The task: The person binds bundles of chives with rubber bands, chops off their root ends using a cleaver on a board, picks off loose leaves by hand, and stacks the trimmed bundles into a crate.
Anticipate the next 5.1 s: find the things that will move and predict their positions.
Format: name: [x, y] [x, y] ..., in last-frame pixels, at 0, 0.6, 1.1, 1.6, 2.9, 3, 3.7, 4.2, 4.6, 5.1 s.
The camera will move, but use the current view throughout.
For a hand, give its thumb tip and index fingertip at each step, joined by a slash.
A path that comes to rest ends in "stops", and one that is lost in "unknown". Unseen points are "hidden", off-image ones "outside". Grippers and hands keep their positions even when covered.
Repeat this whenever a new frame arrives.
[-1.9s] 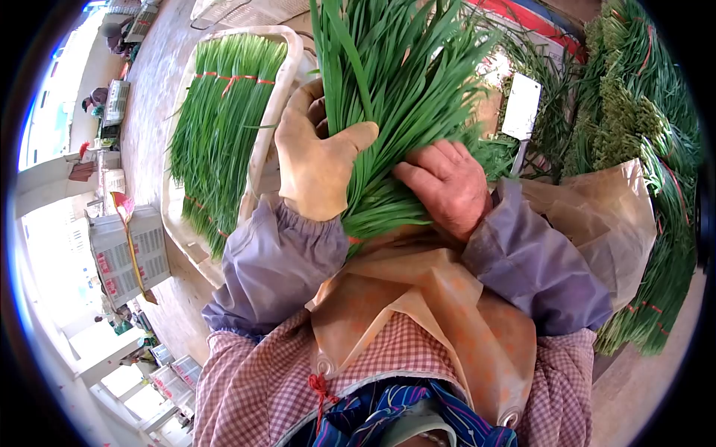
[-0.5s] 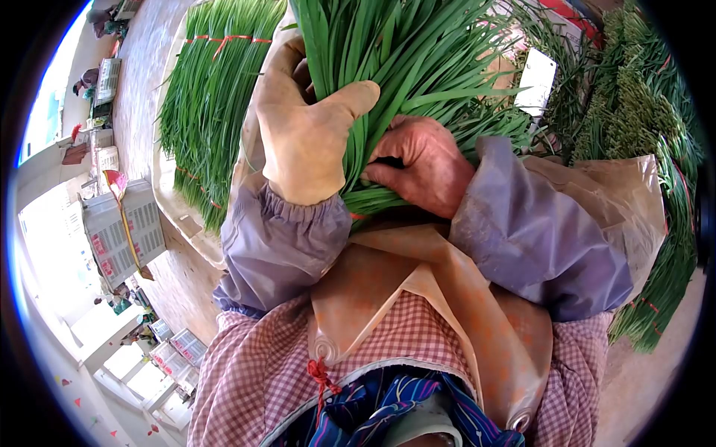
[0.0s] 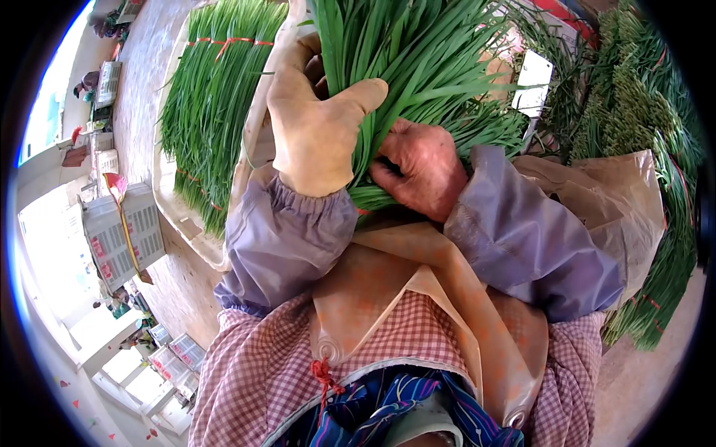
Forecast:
chive bundle tied with red band: [397, 87] [401, 76] [401, 86] [413, 79] [391, 74] [382, 37] [446, 94] [441, 114] [429, 123] [423, 118]
left hand: [377, 82]/[351, 41] [375, 82]/[349, 38] [370, 83]/[344, 36] [382, 81]/[359, 34] [362, 73]/[340, 20] [364, 56]/outside [342, 155]/[378, 40] [346, 152]/[391, 103] [360, 152]/[400, 110] [383, 161]/[408, 111]
right hand: [374, 166]/[373, 154] [381, 161]/[368, 147] [521, 89]/[513, 76] [451, 121]/[448, 104] [439, 177]/[426, 95] [424, 139]/[404, 71] [403, 91]/[400, 67] [635, 86]/[628, 79] [509, 126]/[515, 114] [476, 122]/[486, 112]

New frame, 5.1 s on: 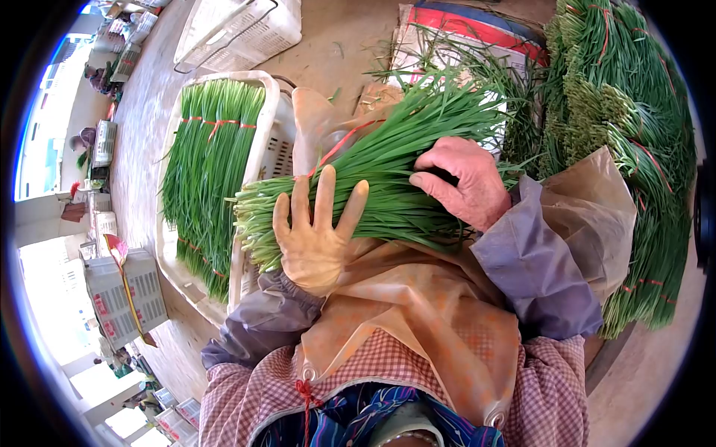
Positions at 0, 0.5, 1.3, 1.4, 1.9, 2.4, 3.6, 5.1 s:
chive bundle tied with red band: [375, 184] [372, 180] [381, 185] [384, 185] [389, 182] [392, 182] [373, 185] [374, 110]
left hand: [351, 223]/[362, 181] [355, 227]/[364, 187] [345, 221]/[364, 183] [348, 223]/[362, 181] [346, 217]/[368, 175] [341, 225]/[352, 169] [370, 257]/[371, 215] [360, 132]/[374, 81]
right hand: [416, 180]/[424, 169] [400, 175]/[410, 169] [379, 276]/[369, 260] [387, 323]/[364, 314] [418, 237]/[421, 240] [401, 300]/[387, 292] [392, 244]/[370, 207] [381, 171]/[397, 88]

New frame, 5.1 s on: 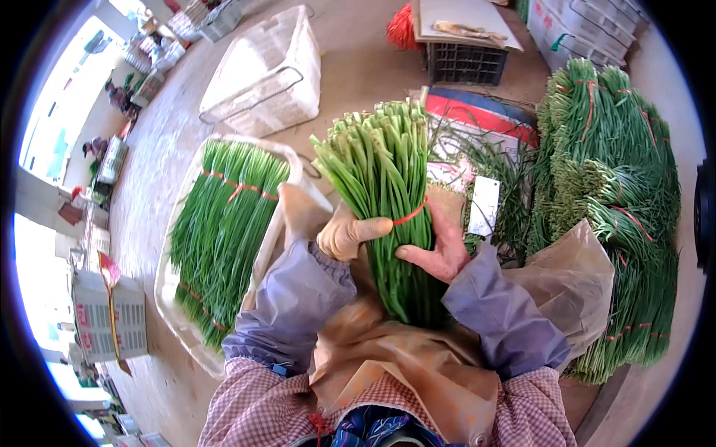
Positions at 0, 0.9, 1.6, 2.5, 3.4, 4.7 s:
chive bundle tied with red band: [394, 207] [391, 206] [393, 211] [392, 207] [432, 200] [396, 263]
steel cleaver: [484, 207] [481, 218] [453, 204] [447, 199] [488, 233] [488, 233]
left hand: [385, 226]/[395, 182] [416, 225]/[412, 185] [427, 221]/[423, 188] [412, 229]/[408, 187] [439, 241]/[429, 163] [328, 295]/[405, 216]
right hand: [395, 257]/[412, 188] [481, 248]/[491, 241] [462, 224]/[467, 225] [447, 215]/[449, 211] [420, 248]/[449, 183] [466, 181]/[460, 186]

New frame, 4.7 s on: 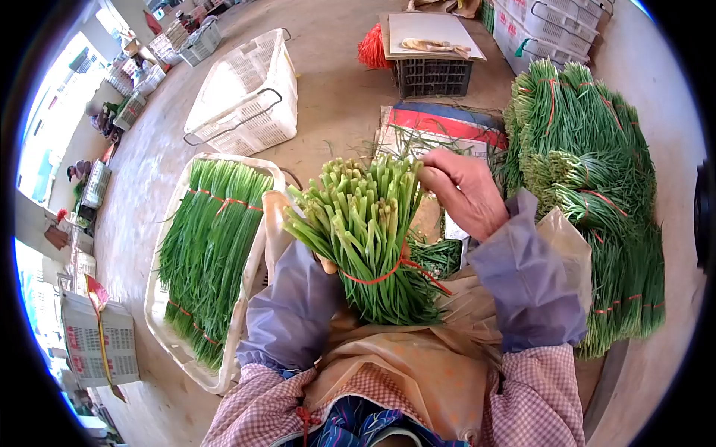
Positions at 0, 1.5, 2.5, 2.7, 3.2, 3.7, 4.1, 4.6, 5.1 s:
chive bundle tied with red band: [375, 246] [391, 249] [401, 231] [411, 221] [421, 228] [423, 244] [431, 249] [425, 252] [427, 259]
left hand: [316, 281]/[379, 204] [332, 272]/[407, 212] [396, 258]/[407, 192] [417, 246]/[405, 189] [421, 262]/[414, 207] [422, 273]/[418, 226] [423, 281]/[425, 229] [415, 273]/[423, 223] [418, 277]/[425, 228]
right hand: [426, 164]/[423, 171] [460, 190]/[446, 178] [455, 184]/[455, 195] [480, 178]/[472, 170] [455, 188]/[453, 175] [459, 210]/[447, 199] [457, 193]/[457, 192] [477, 190]/[475, 185] [456, 213]/[453, 209]

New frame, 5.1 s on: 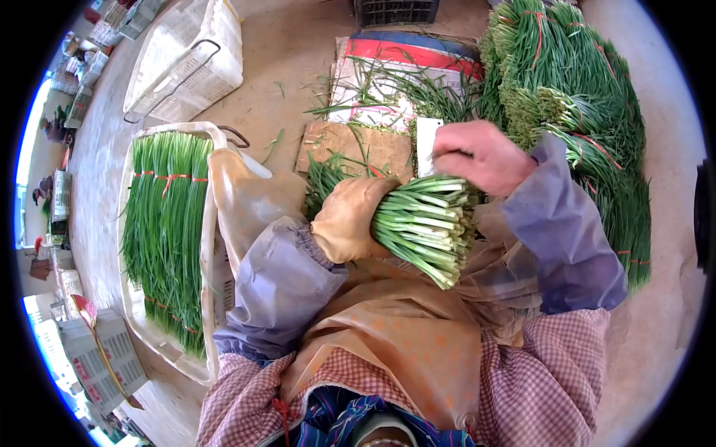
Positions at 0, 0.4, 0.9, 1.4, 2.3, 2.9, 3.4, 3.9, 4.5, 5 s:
chive bundle tied with red band: [403, 221] [403, 202] [350, 174] [311, 153] [320, 172] [335, 164] [330, 157] [352, 156] [365, 156] [305, 150]
left hand: [394, 242]/[398, 183] [396, 244]/[402, 178] [339, 206]/[348, 144] [338, 166]/[302, 123] [329, 197]/[302, 133] [363, 194]/[338, 127] [362, 185]/[321, 126] [350, 185]/[322, 129] [384, 185]/[331, 130] [303, 163]/[296, 127]
right hand: [438, 166]/[433, 160] [482, 135]/[486, 141] [375, 182]/[364, 173] [406, 145]/[397, 127] [328, 232]/[331, 182] [367, 160]/[366, 146] [353, 139]/[358, 124] [655, 71]/[647, 59] [420, 69]/[416, 75] [379, 128]/[382, 88]

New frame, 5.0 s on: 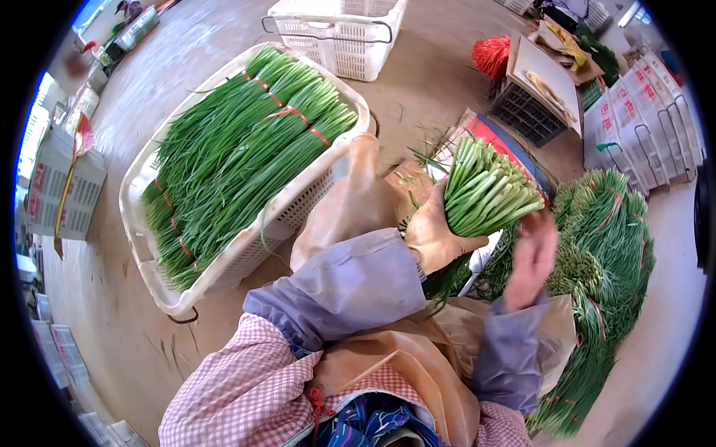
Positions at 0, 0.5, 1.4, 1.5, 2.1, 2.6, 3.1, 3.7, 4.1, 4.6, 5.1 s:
chive bundle tied with red band: [475, 207] [472, 212] [356, 94] [303, 104] [253, 129] [258, 132] [256, 140] [254, 148] [249, 151] [251, 152] [213, 198]
left hand: [484, 219]/[469, 182] [477, 242]/[454, 188] [323, 257]/[309, 207] [300, 259]/[294, 228] [201, 263]/[197, 253] [221, 248]/[223, 236] [221, 239]/[221, 237] [228, 243]/[229, 235] [214, 237]/[215, 233] [279, 256]/[279, 231] [235, 259]/[236, 241]
right hand: [532, 233]/[544, 209] [515, 191]/[525, 184] [391, 133]/[383, 69] [345, 122]/[310, 66] [288, 143]/[255, 100] [289, 148]/[264, 104] [288, 155]/[264, 112] [286, 160]/[259, 121] [285, 162]/[254, 124] [285, 165]/[255, 124] [245, 197]/[209, 173]

